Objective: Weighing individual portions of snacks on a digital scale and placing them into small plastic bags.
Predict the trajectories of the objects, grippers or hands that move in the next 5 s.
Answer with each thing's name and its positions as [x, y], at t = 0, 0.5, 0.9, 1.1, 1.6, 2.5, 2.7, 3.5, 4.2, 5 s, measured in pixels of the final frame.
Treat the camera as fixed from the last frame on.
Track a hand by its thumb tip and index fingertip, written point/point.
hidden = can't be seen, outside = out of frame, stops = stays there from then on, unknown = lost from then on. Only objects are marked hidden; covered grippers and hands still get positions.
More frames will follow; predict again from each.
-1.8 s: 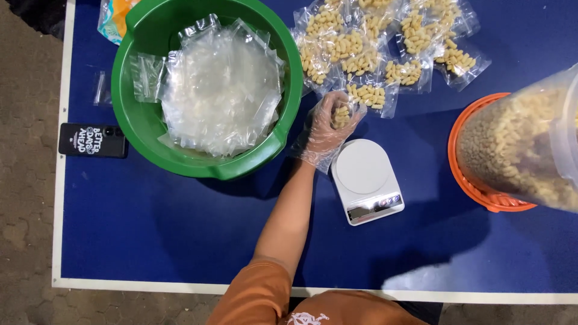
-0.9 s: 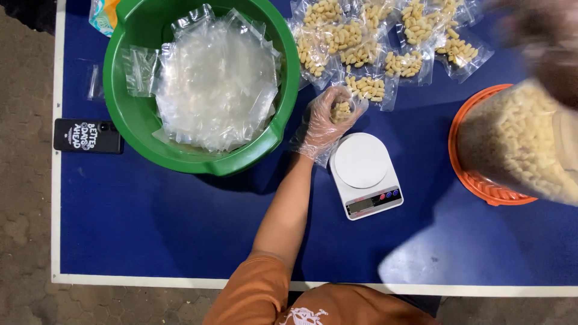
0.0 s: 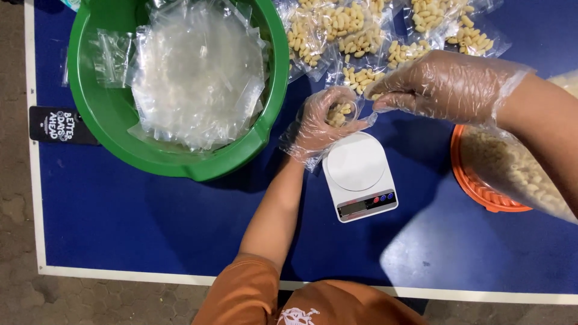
small clear bag of snack portion: [340, 113] [344, 111] [341, 111] [342, 112] [341, 113] [341, 112] [341, 113] [340, 111] [340, 111] [311, 92]
left hand: [367, 125]/[353, 102] [367, 120]/[353, 101] [368, 121]/[354, 100] [370, 119]/[355, 101] [372, 120]/[352, 104] [371, 120]/[350, 104] [370, 121]/[350, 102] [370, 118]/[350, 102] [368, 118]/[351, 99] [332, 93]/[318, 86]
right hand: [380, 106]/[371, 97] [384, 103]/[364, 89] [380, 87]/[358, 84] [393, 96]/[372, 96] [402, 100]/[394, 111] [389, 104]/[386, 114] [383, 109]/[373, 108] [391, 102]/[403, 117] [384, 108]/[362, 83] [365, 76]/[347, 74]

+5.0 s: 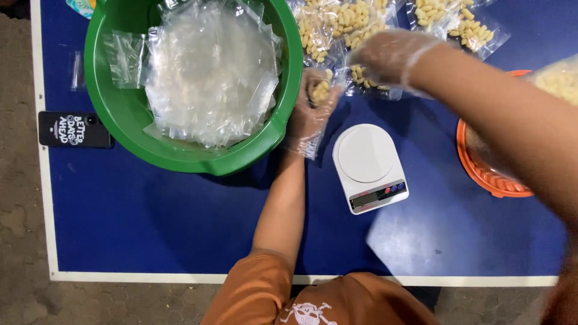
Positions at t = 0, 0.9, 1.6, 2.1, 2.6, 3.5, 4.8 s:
small clear bag of snack portion: [320, 90] [329, 96] [335, 93] [336, 93] [339, 95] [347, 100] [351, 99]
left hand: [340, 90]/[327, 84] [352, 94]/[334, 82] [356, 92]/[349, 77] [354, 94]/[347, 79] [364, 97]/[351, 89] [373, 106]/[357, 90] [376, 103]/[361, 89]
right hand: [371, 73]/[353, 72] [443, 101]/[443, 67] unknown

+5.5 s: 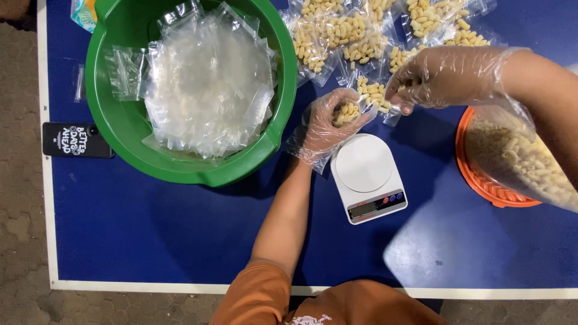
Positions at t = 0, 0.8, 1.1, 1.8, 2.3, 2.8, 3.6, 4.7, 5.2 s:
small clear bag of snack portion: [348, 112] [347, 112] [346, 111] [348, 112] [348, 113] [347, 113] [344, 107] [341, 104] [338, 104]
left hand: [372, 116]/[355, 102] [371, 116]/[356, 99] [369, 115]/[355, 99] [372, 117]/[356, 100] [373, 117]/[357, 101] [373, 117]/[357, 101] [367, 108]/[353, 99] [361, 110]/[349, 94] [360, 107]/[348, 93]
right hand: [402, 97]/[405, 117] [377, 74]/[352, 70] [386, 68]/[365, 79] [382, 93]/[361, 76] [383, 86]/[363, 87] [374, 93]/[348, 91] [408, 66]/[424, 71] [453, 147]/[439, 137] [411, 148]/[388, 118]

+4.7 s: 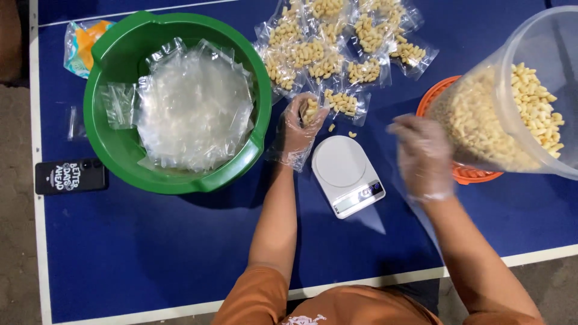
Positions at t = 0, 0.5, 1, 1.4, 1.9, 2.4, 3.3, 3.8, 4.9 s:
small clear bag of snack portion: [310, 111] [307, 112] [312, 112] [310, 111] [316, 110] [321, 112] [314, 117] [273, 160] [346, 282]
white digital kitchen scale: [347, 175] [347, 175] [347, 175] [347, 175] [347, 175] [342, 186] [340, 188] [340, 190] [346, 180]
left hand: [327, 113]/[315, 102] [325, 111]/[313, 101] [327, 114]/[314, 103] [325, 112]/[314, 100] [332, 111]/[318, 98] [338, 112]/[323, 98] [329, 115]/[318, 104] [284, 151]/[270, 146] [369, 292]/[356, 261]
right hand: [406, 133]/[392, 126] [373, 140]/[350, 117] [348, 134]/[333, 125] [358, 126]/[345, 123] [344, 136]/[335, 126] [333, 144]/[324, 135] [503, 174]/[507, 158] [350, 230]/[367, 186] [363, 291]/[347, 273]

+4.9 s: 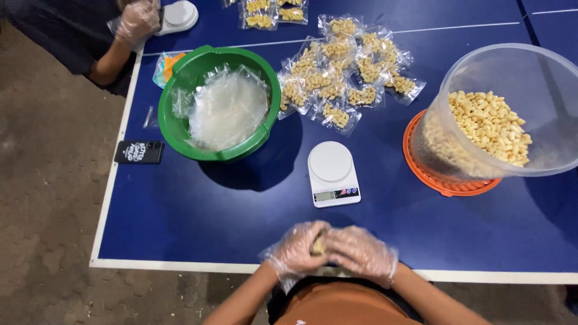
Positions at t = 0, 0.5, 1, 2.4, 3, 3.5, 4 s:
small clear bag of snack portion: [318, 246] [311, 249] hidden [344, 196] [332, 163] stops
left hand: [335, 256]/[330, 233] [322, 258]/[320, 233] [338, 243]/[333, 222] [357, 195]/[348, 163] [315, 147]/[310, 144] [298, 145]/[299, 140] [279, 157]/[283, 158]
right hand: [332, 257]/[322, 243] [318, 262]/[308, 247] [314, 266]/[323, 248] [350, 185]/[354, 166] [367, 143]/[364, 139] [354, 140]/[349, 134] [364, 131]/[358, 126]

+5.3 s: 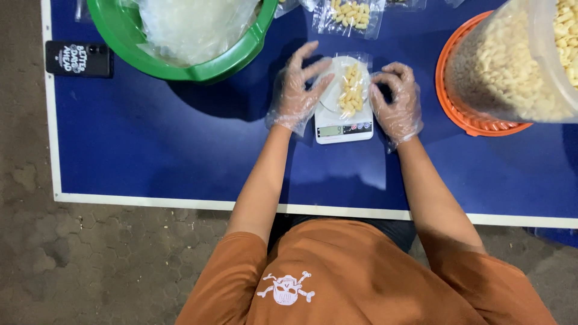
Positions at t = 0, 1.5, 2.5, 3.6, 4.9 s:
small clear bag of snack portion: [351, 88] [350, 168] [343, 174] outside outside
left hand: [332, 76]/[328, 59] [336, 170]/[343, 161] [343, 144]/[343, 145] [250, 12]/outside outside
right hand: [373, 87]/[374, 82] [341, 173]/[336, 148] [338, 149]/[340, 146] [385, 93]/[384, 91] [388, 94]/[383, 91]

